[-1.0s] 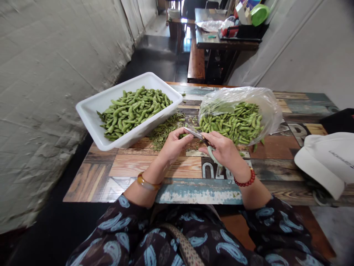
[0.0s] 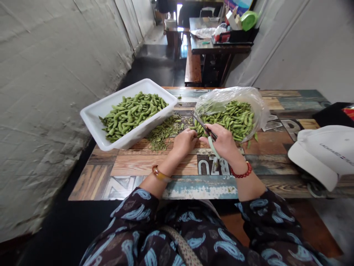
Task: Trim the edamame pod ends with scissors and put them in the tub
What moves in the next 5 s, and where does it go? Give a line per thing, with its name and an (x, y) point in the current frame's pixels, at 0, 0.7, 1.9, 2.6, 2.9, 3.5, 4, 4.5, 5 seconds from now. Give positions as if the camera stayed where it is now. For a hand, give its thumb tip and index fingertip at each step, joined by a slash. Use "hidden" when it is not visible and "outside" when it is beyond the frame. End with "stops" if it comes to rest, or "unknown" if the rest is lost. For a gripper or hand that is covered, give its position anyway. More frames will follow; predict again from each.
scissors with pale green handles: (208, 134) (203, 135) (201, 139) (200, 136) (200, 136) (200, 137) (202, 139) (226, 123) (221, 125)
handful of green edamame pods: (194, 136) (178, 133) (178, 133) (179, 134) (179, 134) (180, 134) (182, 136) (191, 134) (188, 133)
left hand: (197, 138)/(197, 140) (191, 132)/(189, 132) (192, 134)/(187, 136) (191, 132)/(191, 133) (191, 132)/(190, 131) (193, 134)/(191, 133) (193, 134)/(191, 136) (202, 134)/(200, 136) (207, 132)/(202, 135)
right hand: (200, 137)/(201, 126) (197, 146)/(196, 131) (196, 145)/(195, 135) (195, 145)/(194, 131) (195, 146)/(194, 132) (195, 146)/(194, 134) (199, 145)/(197, 135) (216, 125)/(219, 114) (211, 127)/(214, 117)

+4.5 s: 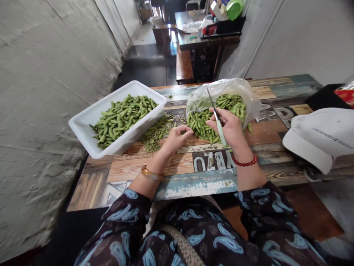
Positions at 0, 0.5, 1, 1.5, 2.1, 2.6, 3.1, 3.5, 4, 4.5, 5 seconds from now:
scissors with pale green handles: (217, 118) (212, 121) (203, 130) (196, 135) (195, 136) (197, 137) (196, 134) (195, 134) (195, 134) (213, 119) (211, 119)
handful of green edamame pods: (183, 133) (180, 133) (177, 132) (173, 134) (175, 135) (174, 134) (172, 132) (172, 133) (173, 133) (179, 139) (183, 136)
left hand: (194, 132)/(193, 135) (200, 129)/(195, 132) (190, 132)/(189, 132) (186, 132)/(187, 133) (187, 133)/(189, 134) (186, 133)/(183, 136) (181, 130)/(180, 128) (184, 131)/(184, 130) (184, 132)/(183, 133) (187, 129)/(183, 132) (205, 132)/(200, 133)
right hand: (207, 122)/(209, 110) (202, 124)/(204, 114) (195, 138)/(195, 125) (193, 146)/(189, 132) (192, 146)/(189, 134) (193, 146)/(191, 137) (192, 144)/(191, 131) (191, 146)/(188, 132) (191, 144)/(189, 132) (205, 124)/(207, 113) (203, 123)/(204, 113)

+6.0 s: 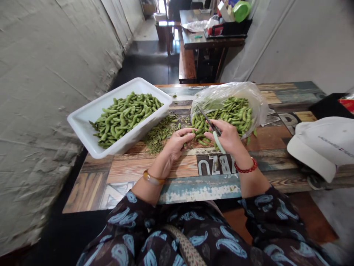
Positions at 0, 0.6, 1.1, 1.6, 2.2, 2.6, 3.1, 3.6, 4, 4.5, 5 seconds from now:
scissors with pale green handles: (212, 128) (208, 132) (207, 133) (203, 136) (203, 136) (204, 137) (208, 132) (203, 133) (202, 134) (202, 136) (219, 123)
handful of green edamame pods: (188, 136) (188, 136) (184, 135) (181, 135) (181, 135) (181, 135) (179, 140) (178, 139) (181, 137) (180, 137) (181, 140)
left hand: (198, 135)/(198, 133) (200, 137)/(199, 135) (196, 134)/(193, 136) (193, 134)/(197, 135) (194, 136)/(198, 136) (194, 135)/(196, 137) (190, 129)/(183, 131) (186, 126)/(183, 130) (192, 130)/(190, 134) (192, 131)/(190, 134) (191, 129)/(187, 133)
right hand: (205, 133)/(206, 122) (205, 136)/(200, 127) (202, 141)/(200, 130) (200, 146)/(196, 132) (200, 148)/(195, 133) (200, 146)/(196, 135) (200, 138)/(200, 127) (198, 143)/(197, 130) (197, 146)/(196, 131) (197, 145)/(195, 134) (209, 129)/(211, 118)

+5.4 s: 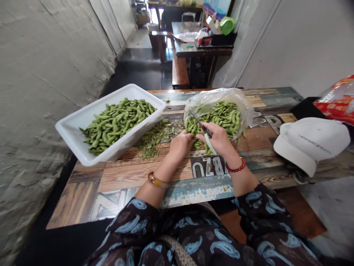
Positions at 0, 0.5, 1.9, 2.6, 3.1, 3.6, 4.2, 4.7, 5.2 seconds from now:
scissors with pale green handles: (204, 129) (204, 130) (195, 138) (199, 134) (197, 136) (196, 137) (201, 134) (197, 137) (196, 138)
handful of green edamame pods: hidden hidden (175, 137) (172, 142) (176, 143) stops
left hand: (195, 139)/(194, 141) (192, 142)/(192, 144) (188, 135)/(188, 135) (180, 130)/(175, 131) (186, 134)/(180, 134) (188, 135)/(182, 135) (183, 132)/(182, 130) (183, 130)/(181, 138) (183, 129)/(180, 138)
right hand: (197, 136)/(198, 125) (197, 136)/(197, 126) (190, 147)/(188, 134) (192, 141)/(194, 129) (190, 146)/(191, 131) (190, 147)/(190, 134) (193, 142)/(195, 130) (192, 145)/(190, 132) (191, 147)/(189, 132)

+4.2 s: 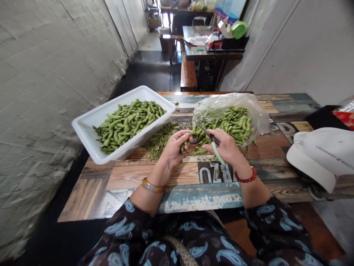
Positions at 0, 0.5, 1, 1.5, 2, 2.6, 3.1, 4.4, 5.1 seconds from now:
handful of green edamame pods: (183, 146) (186, 147) (185, 147) (185, 147) (182, 145) (191, 145) hidden (187, 140) (184, 139)
left hand: (193, 135)/(191, 133) (193, 134)/(191, 141) (193, 132)/(189, 141) (194, 134)/(190, 141) (190, 132)/(190, 136) (202, 147)/(202, 147) (199, 153)/(199, 150) (198, 139)/(199, 138) (196, 139)/(191, 140)
right hand: (202, 146)/(204, 133) (201, 149)/(199, 135) (200, 151)/(198, 136) (199, 152)/(197, 138) (205, 145)/(205, 133) (206, 141)/(208, 129) (205, 142)/(206, 131) (199, 154)/(198, 137) (201, 149)/(201, 137)

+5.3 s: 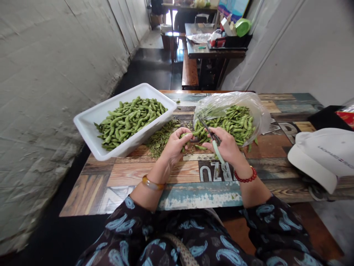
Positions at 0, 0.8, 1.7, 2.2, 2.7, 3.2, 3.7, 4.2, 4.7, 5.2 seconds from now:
scissors with pale green handles: (212, 136) (207, 140) (207, 141) (216, 134) (218, 131) (220, 131) (219, 131) (213, 137) (204, 144) (203, 145)
handful of green edamame pods: (183, 141) (182, 141) (183, 141) (183, 141) (145, 103) hidden hidden hidden hidden hidden
single green edamame pod: hidden hidden hidden hidden hidden hidden (199, 140) (193, 139) (191, 141) (188, 140)
left hand: (196, 135)/(190, 135) (195, 133)/(192, 132) (195, 135)/(192, 134) (190, 133)/(186, 133) (156, 104)/(155, 104) (186, 126)/(185, 127) (204, 139)/(199, 140) (198, 140)/(195, 140) (196, 141)/(197, 141) (197, 143)/(197, 143)
right hand: (202, 143)/(205, 131) (202, 149)/(200, 133) (202, 149)/(200, 135) (206, 139)/(208, 129) (209, 136)/(211, 126) (210, 135)/(213, 125) (211, 135)/(212, 125) (205, 144)/(206, 131) (199, 156)/(197, 139) (198, 155)/(197, 141)

